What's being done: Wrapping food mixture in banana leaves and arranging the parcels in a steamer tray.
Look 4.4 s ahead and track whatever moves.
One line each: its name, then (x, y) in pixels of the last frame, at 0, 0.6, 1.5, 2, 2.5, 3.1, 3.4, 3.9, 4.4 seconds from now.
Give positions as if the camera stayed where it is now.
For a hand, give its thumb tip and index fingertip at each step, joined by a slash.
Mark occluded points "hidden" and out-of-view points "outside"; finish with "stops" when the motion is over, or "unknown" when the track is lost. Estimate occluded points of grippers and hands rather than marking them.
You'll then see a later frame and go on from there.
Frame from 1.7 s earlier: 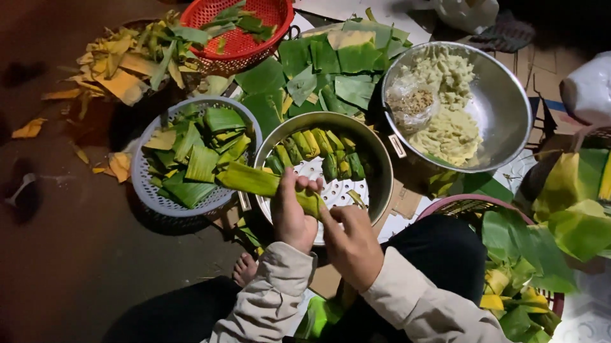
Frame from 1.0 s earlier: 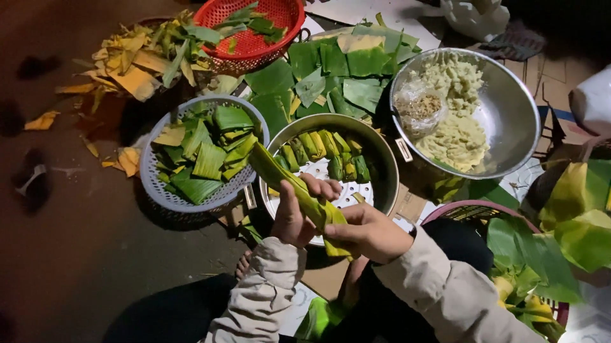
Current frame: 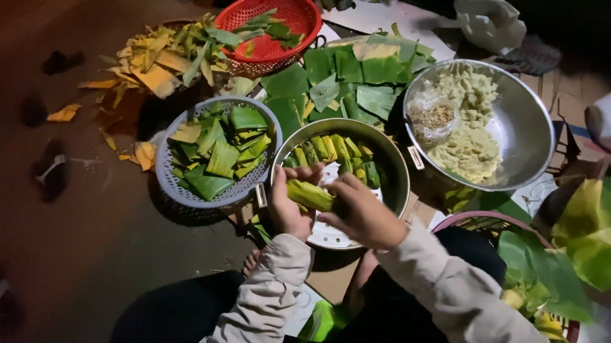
light green banana leaf parcel: (310, 195) (304, 204) (317, 187) (312, 210) (324, 176) (333, 171) (332, 169) (335, 173) (335, 173)
left hand: (276, 167)/(296, 177) (263, 164)/(273, 176) (309, 164)/(325, 164) (320, 194)/(309, 200) (326, 174)/(320, 177) (336, 177)/(324, 169) (336, 173)/(321, 168) (320, 177)/(318, 174) (387, 165)/(393, 165)
right hand: (321, 218)/(323, 190) (317, 218)/(323, 214) (335, 225)/(323, 216) unknown

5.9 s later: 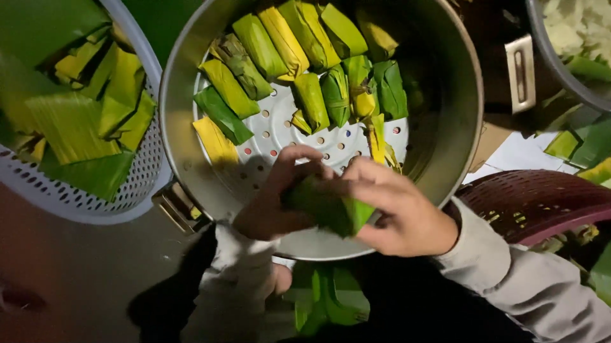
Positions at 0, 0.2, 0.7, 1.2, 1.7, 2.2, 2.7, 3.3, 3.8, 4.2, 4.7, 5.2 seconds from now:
glossy green banana leaf parcel: (329, 204) (343, 156) (316, 145) (276, 104) (261, 92) (286, 102) stops
olive green banana leaf parcel: hidden hidden hidden hidden hidden hidden (530, 214) (329, 151) (315, 143) (334, 146) (311, 145) (353, 157)
left hand: (319, 214)/(320, 165) (335, 184)/(331, 163) (324, 151)/(314, 147) (283, 109)/(262, 106) (276, 93)/(243, 99) (284, 146)/(269, 133) (321, 161)/(351, 137) (302, 113)/(315, 135) (272, 102)/(294, 119) (291, 114)/(314, 128) (276, 123)/(296, 134) (274, 121)/(320, 122)
right hand: (341, 226)/(332, 199) (361, 189)/(338, 167) (342, 194)/(335, 173) outside (508, 267)/(502, 239) (490, 301)/(500, 251) (502, 249)/(503, 229) (379, 177)/(377, 158) (359, 188)/(349, 171) (377, 170)/(367, 138) (369, 170)/(366, 151) (372, 192)/(387, 192)

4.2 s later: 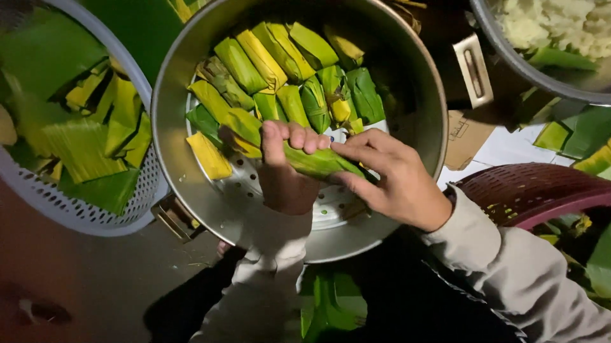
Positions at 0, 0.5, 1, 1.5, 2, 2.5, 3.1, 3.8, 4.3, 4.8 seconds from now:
olive green banana leaf parcel: (298, 155) (280, 156) (317, 165) (339, 189) (304, 169) (279, 181) (321, 177) (245, 139) (241, 122) (266, 144)
left hand: (263, 129)/(284, 141) (254, 138)/(272, 146) (251, 137)/(289, 135) (307, 165)/(315, 174) (252, 149)/(276, 153) (222, 165)/(249, 165) (310, 190)/(292, 167) (254, 135)/(229, 136) (243, 121)/(230, 136) (312, 192)/(303, 174)
right hand: (344, 176)/(331, 147) (339, 176)/(332, 158) (343, 196)/(357, 196) (348, 213)/(323, 169) (335, 186)/(320, 161) (311, 195)/(312, 191) (327, 199)/(315, 174) (589, 227)/(577, 238) (503, 222)/(506, 232) (473, 239)/(484, 198)

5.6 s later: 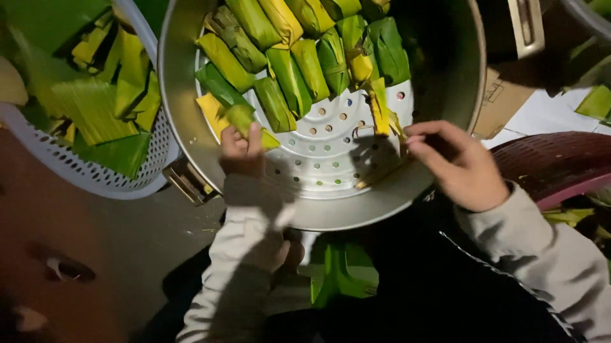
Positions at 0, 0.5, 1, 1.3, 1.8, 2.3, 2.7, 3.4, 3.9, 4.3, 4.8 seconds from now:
small yellow-tipped green leaf parcel: (248, 125) (262, 125) (262, 115) stops
small dark green leaf parcel: hidden hidden hidden hidden hidden (295, 150) (255, 150) (247, 125) (250, 137) stops
yellow-green banana leaf parcel: hidden hidden hidden hidden hidden hidden hidden hidden hidden (556, 230) (253, 161)
left hand: (255, 126)/(245, 128) (267, 115)/(264, 118) outside (208, 147)/(217, 159) (226, 154)/(241, 156) (305, 158)/(297, 141) (267, 160)/(242, 157) (255, 136)/(246, 135) (280, 177)/(280, 171) (341, 238)/(355, 230) (269, 168)/(231, 149)
right hand: (411, 145)/(406, 131) (432, 104)/(423, 86) outside (563, 207)/(578, 217) (607, 234)/outside (307, 178)/(312, 145) (315, 180)/(300, 171) (557, 205)/(569, 193) (514, 171)/(543, 150) (553, 236)/(561, 222) (370, 221)/(363, 192)

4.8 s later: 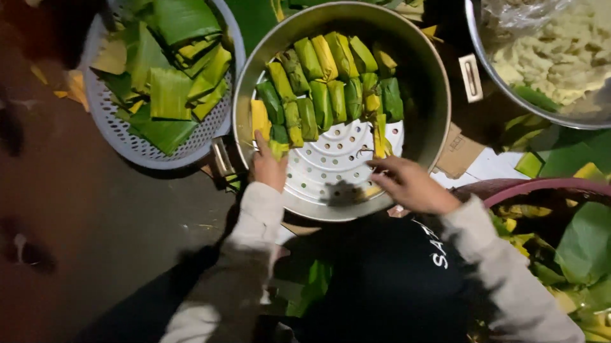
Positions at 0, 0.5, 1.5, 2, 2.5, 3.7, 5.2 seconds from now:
dark green banana leaf parcel: hidden hidden (436, 182) (408, 144) (403, 141) stops
left hand: (288, 159)/(262, 138) (287, 141)/(252, 141) (421, 206)/(415, 160) (409, 149)/(398, 138) (400, 141)/(390, 123) (439, 130)/(450, 119) (379, 154)/(373, 131)
right hand: (370, 178)/(366, 163) (545, 228)/(543, 216) (441, 179)/(447, 155) (515, 176)/(513, 161) (515, 194)/(507, 187) (507, 211)/(507, 207) (522, 237)/(523, 228)

